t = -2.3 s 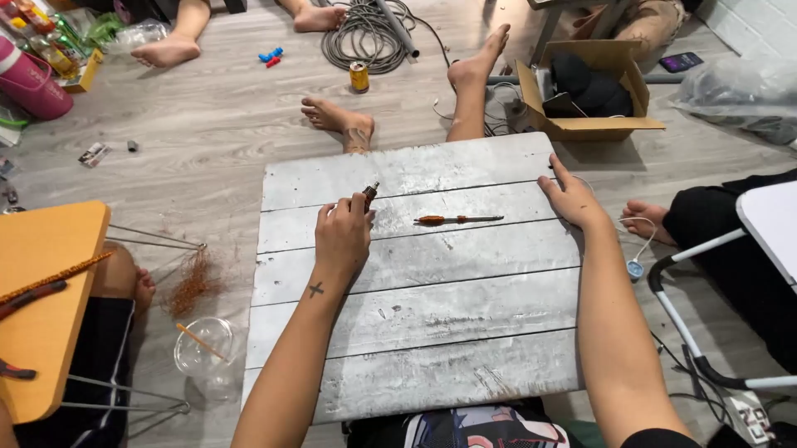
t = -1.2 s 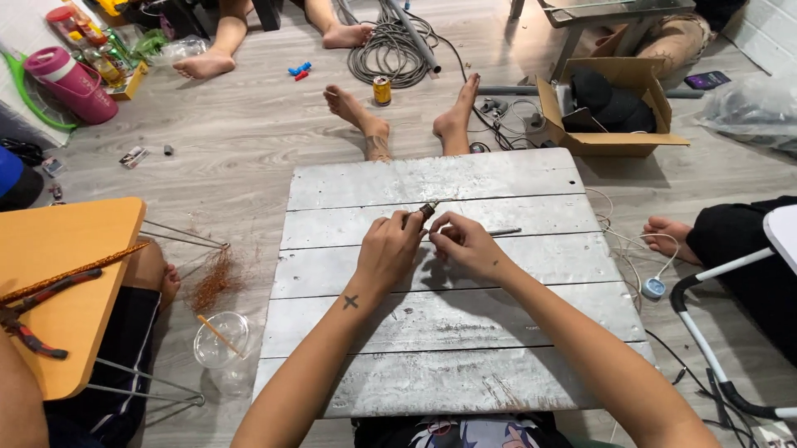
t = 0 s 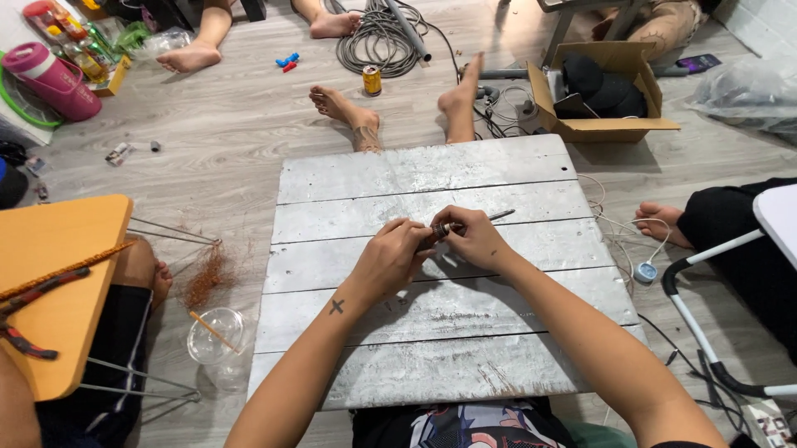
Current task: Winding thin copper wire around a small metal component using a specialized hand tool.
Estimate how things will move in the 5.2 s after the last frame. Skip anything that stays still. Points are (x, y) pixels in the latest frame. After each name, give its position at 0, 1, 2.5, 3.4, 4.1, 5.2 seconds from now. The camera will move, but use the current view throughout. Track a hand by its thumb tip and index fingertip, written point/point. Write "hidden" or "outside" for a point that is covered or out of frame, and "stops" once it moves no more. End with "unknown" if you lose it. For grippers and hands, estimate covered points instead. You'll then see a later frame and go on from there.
small metal rotor with copper winding: (432, 235) (453, 242) (456, 243) (449, 215) (432, 207) (487, 232)
orange and gray pen-like winding tool: (491, 218) (506, 231) (512, 234) (508, 205) stops
left hand: (432, 247)/(430, 230) (447, 258)/(448, 244) (447, 257)/(446, 242) (439, 232)/(439, 218) (431, 221)/(430, 206) (488, 247)/(487, 224)
right hand: (440, 232)/(434, 225) (461, 247)/(448, 236) (463, 246)/(447, 228) (455, 227)/(445, 210) (539, 146)/(543, 131) (642, 187)/(662, 155)

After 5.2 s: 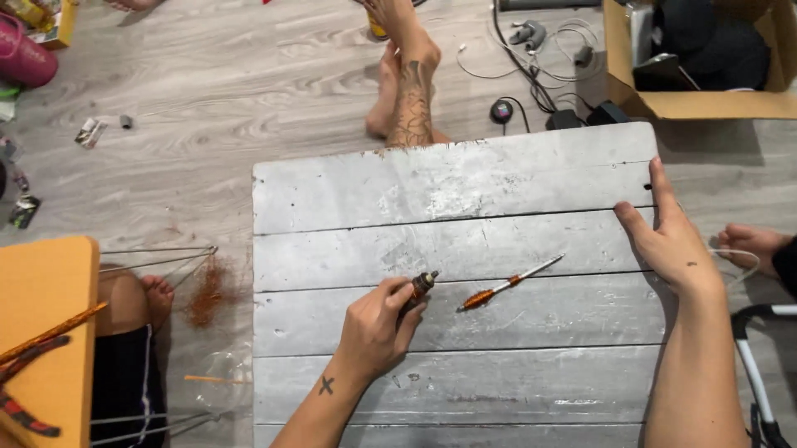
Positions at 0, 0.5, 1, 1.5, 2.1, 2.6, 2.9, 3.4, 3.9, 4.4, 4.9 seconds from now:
small metal rotor with copper winding: (417, 289) (436, 267) (372, 228) (372, 239) (376, 246) (308, 236) (236, 228) (144, 235) (219, 233) (350, 256) (367, 281)
orange and gray pen-like winding tool: (511, 283) (511, 283) (511, 283) (511, 283) (511, 283) (424, 242) (433, 233) (468, 193) (488, 223) stops
left hand: (422, 304)/(414, 285) (440, 284)/(433, 267) (382, 240)/(367, 227) (382, 256)/(365, 240) (387, 262)/(375, 249) (324, 246)/(305, 235) (250, 229)/(236, 221) (149, 237)/(135, 234) (239, 232)/(220, 228) (361, 275)/(343, 258) (369, 297)/(357, 270)
right hand: (623, 210)/(653, 163) (626, 205)/(650, 165) (537, 147)/(559, 113) (537, 152)/(557, 123) (498, 175)/(499, 155) (402, 263)/(395, 245) (416, 236)/(407, 223) (485, 193)/(481, 182) (439, 199)/(441, 172) (369, 276)/(368, 271) (389, 266)/(385, 264)

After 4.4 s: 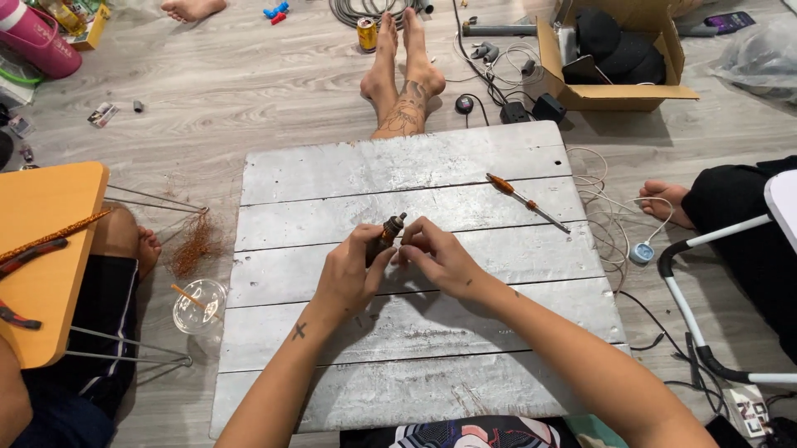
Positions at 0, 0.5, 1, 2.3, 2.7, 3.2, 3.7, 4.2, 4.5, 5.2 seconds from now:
small metal rotor with copper winding: (389, 231) (403, 256) (403, 255) (423, 271) (405, 250) (391, 235) (419, 263) (405, 250) (391, 236) (416, 265)
left hand: (398, 250)/(383, 234) (403, 270)/(394, 245) (404, 264)/(401, 238) (410, 267)/(421, 249) (401, 257)/(398, 246) (398, 249)/(384, 222) (413, 266)/(413, 249) (401, 256)/(405, 240) (399, 247)/(388, 223) (406, 266)/(409, 256)
right hand: (404, 251)/(404, 247) (421, 246)/(417, 243) (406, 247)/(411, 247) (427, 235)/(428, 233) (416, 256)/(414, 256) (412, 264)/(412, 263) (426, 244)/(421, 239) (413, 259)/(414, 256) (414, 258)/(413, 256) (422, 238)/(419, 232)

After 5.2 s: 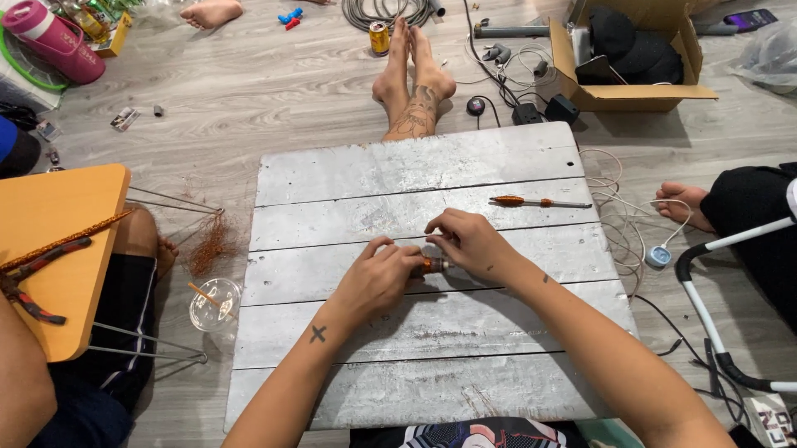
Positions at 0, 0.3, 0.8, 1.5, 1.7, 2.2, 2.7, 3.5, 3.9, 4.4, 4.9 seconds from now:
small metal rotor with copper winding: (427, 265) (426, 259) (404, 236) (429, 260) (412, 245) (406, 235) (434, 266) (412, 239) (401, 235) (406, 239) (428, 255)
orange and gray pen-like winding tool: (540, 203) (540, 203) (540, 203) (540, 203) (503, 232) (502, 232) (504, 229) (491, 233) (492, 234) (496, 233) (508, 225)
left hand: (417, 266)/(420, 256) (419, 264)/(417, 253) (406, 250)/(395, 232) (421, 264)/(421, 254) (418, 257)/(407, 241) (411, 252)/(404, 234) (431, 279)/(433, 265) (411, 257)/(413, 243) (407, 251)/(395, 226) (414, 253)/(398, 229) (424, 267)/(417, 247)
right hand: (433, 239)/(429, 232) (429, 243)/(432, 240) (422, 255)/(423, 252) (435, 239)/(434, 236) (424, 258)/(426, 252) (431, 249)/(425, 246) (435, 239)/(432, 238) (423, 255)/(423, 250) (424, 248)/(422, 248) (427, 244)/(423, 247) (444, 241)/(441, 241)

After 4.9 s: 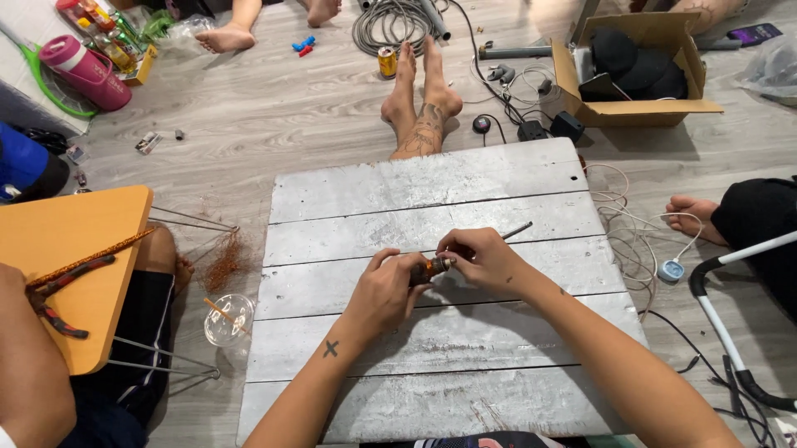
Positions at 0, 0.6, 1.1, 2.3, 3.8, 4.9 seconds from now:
small metal rotor with copper winding: (431, 268) (441, 276) (443, 288) (411, 244) (440, 285) (402, 241)
orange and gray pen-like winding tool: (504, 236) (502, 239) (500, 230) (483, 230) (473, 223) (495, 241)
left hand: (427, 279)/(420, 260) (439, 288)/(438, 271) (437, 300)/(441, 279) (420, 261)/(406, 239) (436, 296)/(433, 288) (407, 260)/(396, 242)

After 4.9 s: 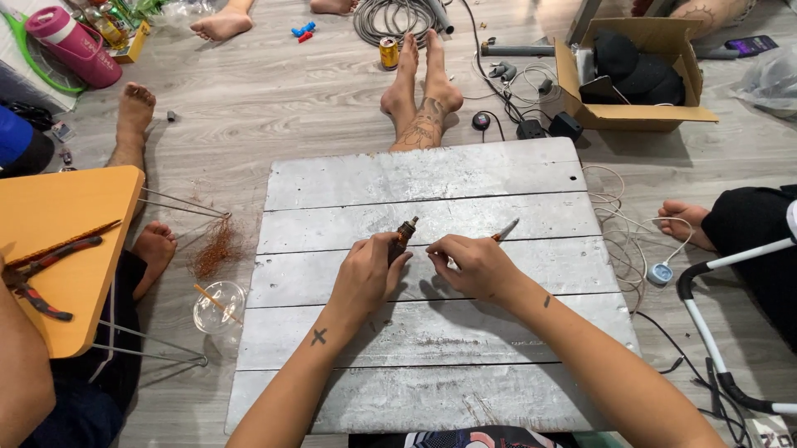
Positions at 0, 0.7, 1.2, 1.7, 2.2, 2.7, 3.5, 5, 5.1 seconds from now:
small metal rotor with copper winding: (402, 235) (382, 229) (340, 216) (280, 204) (237, 207) (304, 209) (402, 238) (418, 255) (416, 249)
orange and gray pen-like winding tool: (497, 238) (505, 237) (512, 232) (497, 222) (502, 200) (505, 198) (529, 217) stops
left hand: (407, 255)/(396, 236) (392, 242)/(379, 232) (351, 221)/(338, 216) (288, 206)/(274, 205) (240, 203)/(227, 204) (313, 211)/(300, 207) (410, 255)/(399, 241) (411, 267)/(410, 246) (416, 263)/(405, 239)
right hand: (435, 253)/(433, 252) (438, 243)/(430, 241) (446, 242)/(442, 234) (468, 227)/(463, 215) (496, 204)/(498, 196) (499, 206)/(506, 185) (418, 254)/(411, 241) (427, 263)/(427, 260) (428, 261)/(425, 257)

